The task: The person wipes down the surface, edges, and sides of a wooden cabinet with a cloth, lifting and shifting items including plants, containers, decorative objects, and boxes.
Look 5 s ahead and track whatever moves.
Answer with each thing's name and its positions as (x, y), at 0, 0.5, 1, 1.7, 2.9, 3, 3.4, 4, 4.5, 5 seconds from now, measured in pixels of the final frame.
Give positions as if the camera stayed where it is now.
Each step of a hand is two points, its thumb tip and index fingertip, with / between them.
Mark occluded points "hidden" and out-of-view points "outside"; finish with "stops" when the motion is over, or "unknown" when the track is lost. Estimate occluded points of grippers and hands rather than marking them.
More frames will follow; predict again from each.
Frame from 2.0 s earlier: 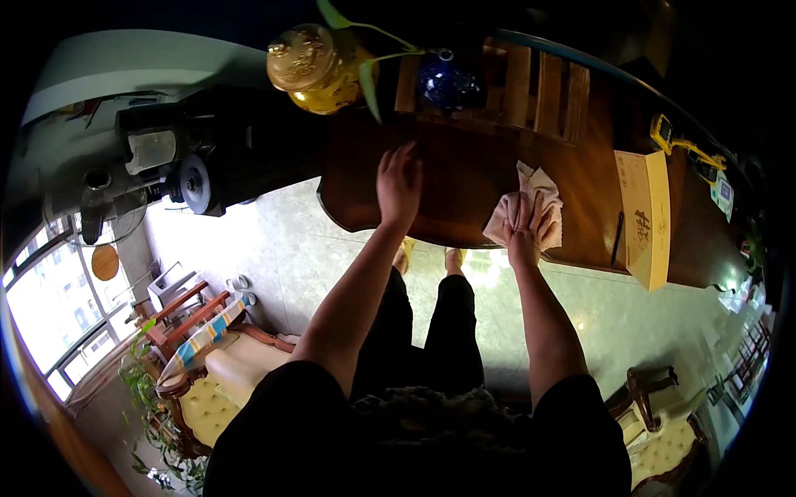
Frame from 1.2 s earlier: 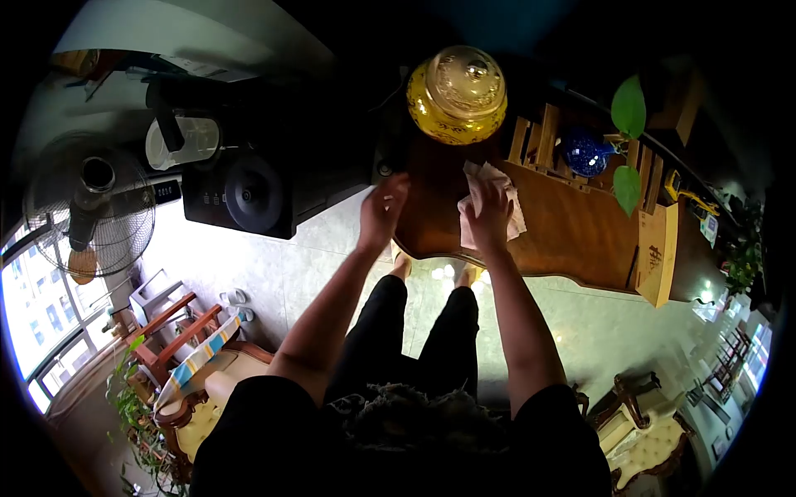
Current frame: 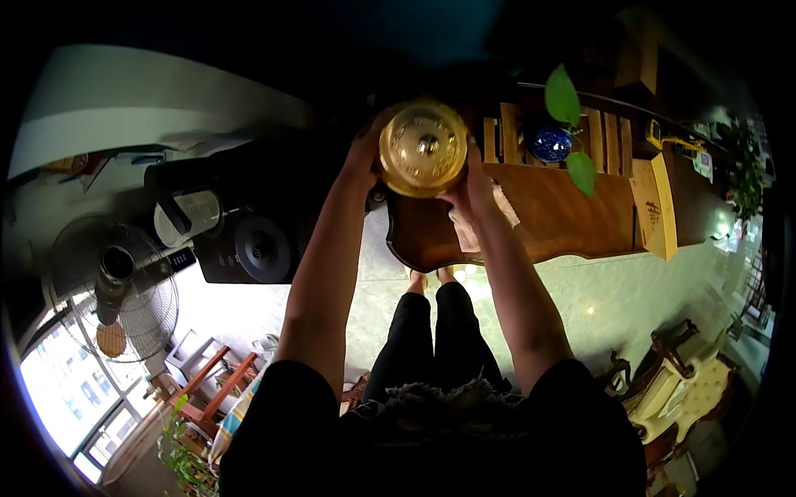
pink cloth: (490, 214) (490, 214) (490, 214) (490, 214) (490, 214) (490, 214) (490, 214) (490, 214) (490, 214) (474, 187)
yellow ceramic jar with gold lid: (424, 149) (493, 239) (557, 261) (464, 227) (410, 153) (410, 139) (415, 114) (414, 114) (415, 119) (419, 121)
left hand: (386, 110)/(395, 114) (458, 200)/(456, 194) (535, 221)/(531, 212) (421, 195)/(423, 188) (362, 129)/(376, 132) (364, 116)/(377, 119) (380, 87)/(386, 95) (378, 91)/(386, 100) (374, 97)/(380, 100) (382, 199)/(377, 192)
right hand: (474, 138)/(444, 139) (540, 232)/(506, 224) (593, 264)/(568, 250) (513, 212)/(485, 207) (455, 136)/(446, 141) (457, 122)/(449, 128) (461, 99)/(446, 110) (457, 98)/(451, 105) (459, 133)/(459, 126) (454, 218)/(461, 190)

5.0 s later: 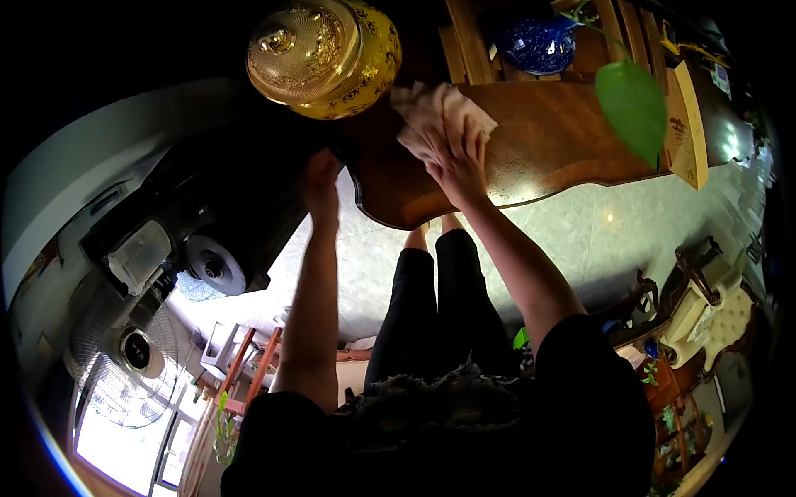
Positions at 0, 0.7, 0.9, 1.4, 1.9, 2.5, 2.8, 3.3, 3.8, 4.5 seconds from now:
pink cloth: (442, 122) (413, 143) (375, 170) (354, 144) (362, 168) (371, 194) (396, 207) (492, 188) (553, 179) (640, 153)
left hand: (332, 161)/(326, 153) (375, 208)/(370, 197) (358, 204)/(344, 185) (375, 136)/(337, 121) (325, 58)/(326, 37) (373, 206)/(349, 179) (415, 223)/(417, 193) (455, 200)/(465, 168) (447, 256)/(462, 244) (638, 201)/(645, 193)
right hand: (428, 162)/(428, 127) (416, 183)/(406, 152) (377, 205)/(372, 174) (432, 168)/(428, 139) (435, 169)/(426, 141) (437, 169)/(430, 140) (440, 171)/(433, 140) (458, 192)/(483, 165) (534, 176)/(553, 154) (626, 154)/(639, 132)

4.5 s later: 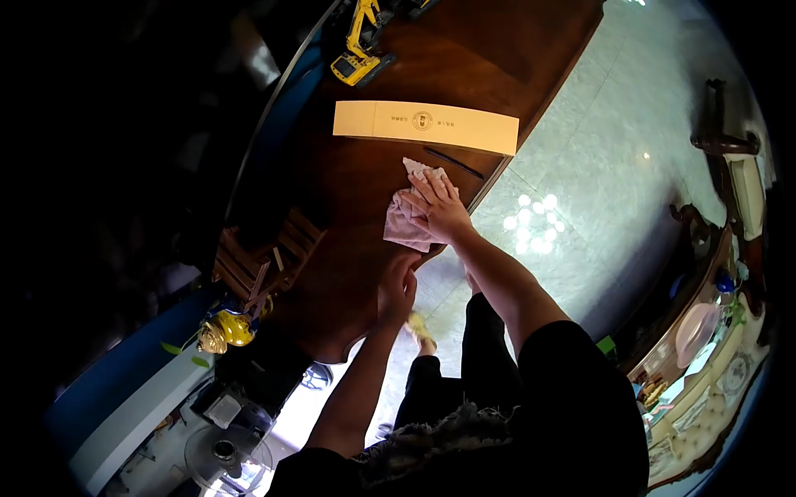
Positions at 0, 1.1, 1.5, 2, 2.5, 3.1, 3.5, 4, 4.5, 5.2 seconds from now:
pink cloth: (417, 209) (412, 219) (412, 219) (412, 219) (412, 219) (412, 219) (416, 209) (411, 219) (490, 96) (448, 141)
long tan tea box: (425, 125) (444, 171) (413, 278) (319, 337) (299, 322) stops
black pen: (454, 163) (454, 163) (454, 163) (454, 163) (454, 163) (454, 163) (454, 163) (458, 154) (373, 260) hidden
left hand: (412, 273)/(416, 257) (341, 157)/(339, 179) (328, 292)/(336, 304) (282, 362)/(290, 360) (269, 350)/(274, 341) (275, 359)/(280, 351) (381, 327)/(380, 318) (468, 149)/(465, 166) (373, 251)/(378, 261) (299, 239)/(280, 237)
right hand: (412, 220)/(402, 193) (533, 115)/(534, 143) (470, 192)/(483, 209) (332, 312)/(341, 297) (310, 302)/(322, 279) (340, 291)/(326, 264) (397, 226)/(401, 194) (413, 235)/(409, 206) (480, 104)/(480, 77) (431, 151)/(430, 124)

